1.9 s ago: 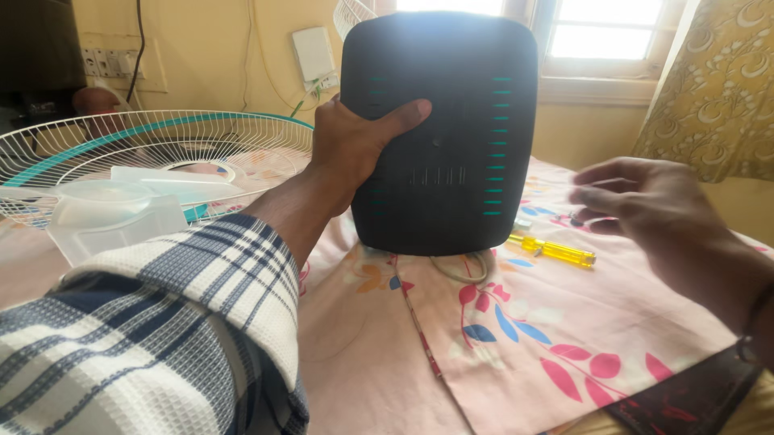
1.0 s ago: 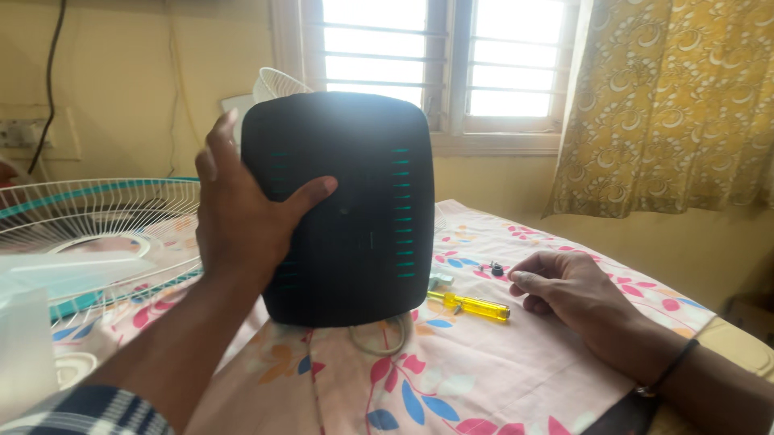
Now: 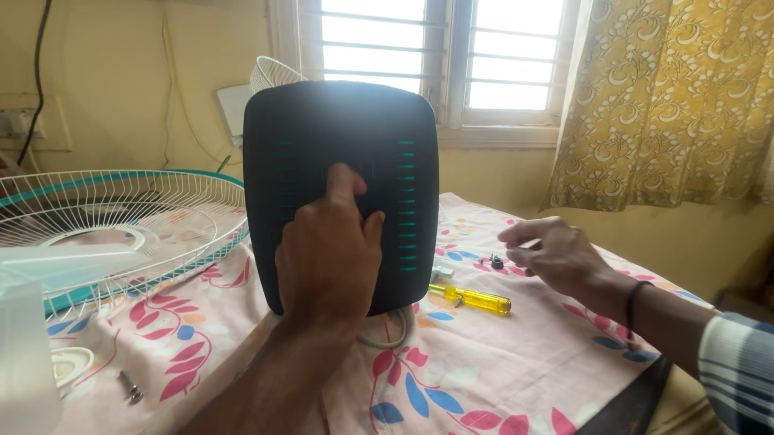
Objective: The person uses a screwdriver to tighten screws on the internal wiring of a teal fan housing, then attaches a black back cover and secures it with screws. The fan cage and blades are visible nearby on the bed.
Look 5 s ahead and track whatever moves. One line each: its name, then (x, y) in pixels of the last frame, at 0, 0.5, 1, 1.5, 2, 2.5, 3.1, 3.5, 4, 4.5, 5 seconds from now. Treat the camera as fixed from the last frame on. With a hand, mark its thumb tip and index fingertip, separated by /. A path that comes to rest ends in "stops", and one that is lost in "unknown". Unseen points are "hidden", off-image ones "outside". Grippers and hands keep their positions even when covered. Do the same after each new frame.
small metal screw: hidden hidden hidden hidden hidden (504, 214) (358, 173) (370, 170) (385, 166) (361, 160) (354, 164)
small black rubber foot: hidden hidden hidden hidden (496, 286) (504, 216) (425, 199) (356, 183) (352, 174) (353, 167) (350, 166)
left hand: (378, 215)/(357, 193) (380, 212)/(374, 201) (379, 214)/(369, 204) (379, 215)/(371, 208) (379, 215)/(371, 206) (357, 192)/(343, 172) (353, 173)/(371, 187) (344, 181)/(362, 188) (340, 170)/(354, 169) (336, 168)/(363, 163) (339, 166)/(363, 164)
right hand: (511, 254)/(506, 240) (489, 277)/(485, 258) (478, 268)/(475, 259) (471, 281)/(466, 280) (499, 283)/(491, 269) (505, 219)/(498, 219) (360, 185)/(359, 180) (387, 187)/(396, 172) (394, 170)/(395, 159) (368, 165)/(371, 153) (363, 166)/(366, 157)

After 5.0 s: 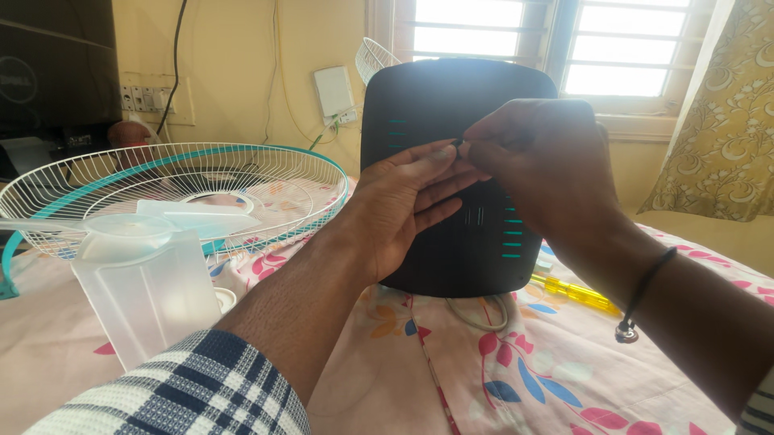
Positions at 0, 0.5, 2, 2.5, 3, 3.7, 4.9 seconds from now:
fan base with black cover: (457, 178) (457, 178) (457, 178) (457, 178) (468, 173) (474, 174) (469, 180)
small metal screw: (463, 143) (459, 146) (461, 102) (468, 105) (495, 92) (497, 95) hidden
small black rubber foot: (458, 145) (458, 153) (462, 111) (467, 114) (492, 100) (495, 103) hidden
left hand: (449, 145)/(467, 145) (448, 150)/(463, 147) (431, 147)/(459, 159) (417, 102)/(367, 34) (451, 90)/(435, 54) (465, 59)/(428, 55) (467, 117)/(430, 64)
right hand: (473, 145)/(475, 136) (470, 149)/(466, 145) (464, 112)/(453, 112) (473, 116)/(464, 111) (507, 102)/(499, 92) (505, 100)/(497, 99) (448, 75)/(448, 73)

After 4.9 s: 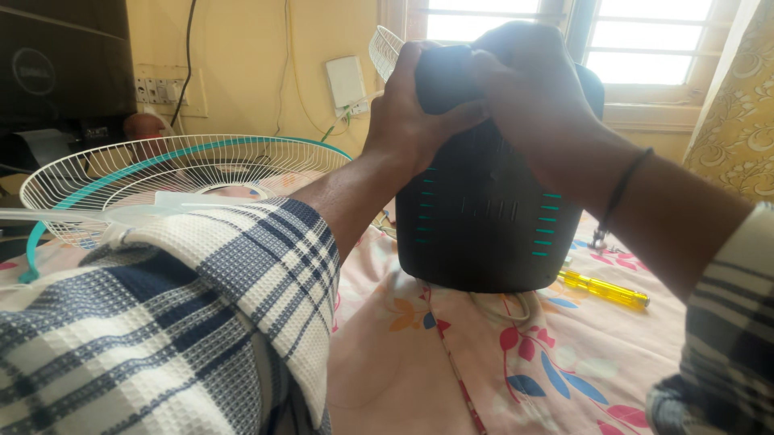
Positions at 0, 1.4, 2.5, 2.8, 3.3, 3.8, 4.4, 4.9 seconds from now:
yellow screwdriver: (602, 289) (602, 289) (602, 289) (602, 289) (602, 289) (602, 289) (610, 267) (685, 143)
left hand: (491, 108)/(452, 53) (498, 107)/(455, 52) (435, 64)/(438, 47) (437, 65)/(435, 45) (425, 73)/(421, 32) (425, 76)/(424, 42) (429, 74)/(424, 32) (423, 73)/(416, 41)
right hand: (472, 64)/(471, 62) (452, 64)/(464, 63) (488, 92)/(475, 92) (457, 77)/(459, 80) (554, 173)/(561, 188) (601, 258)/(604, 258) (612, 270)/(613, 274) (692, 148)/(671, 152)

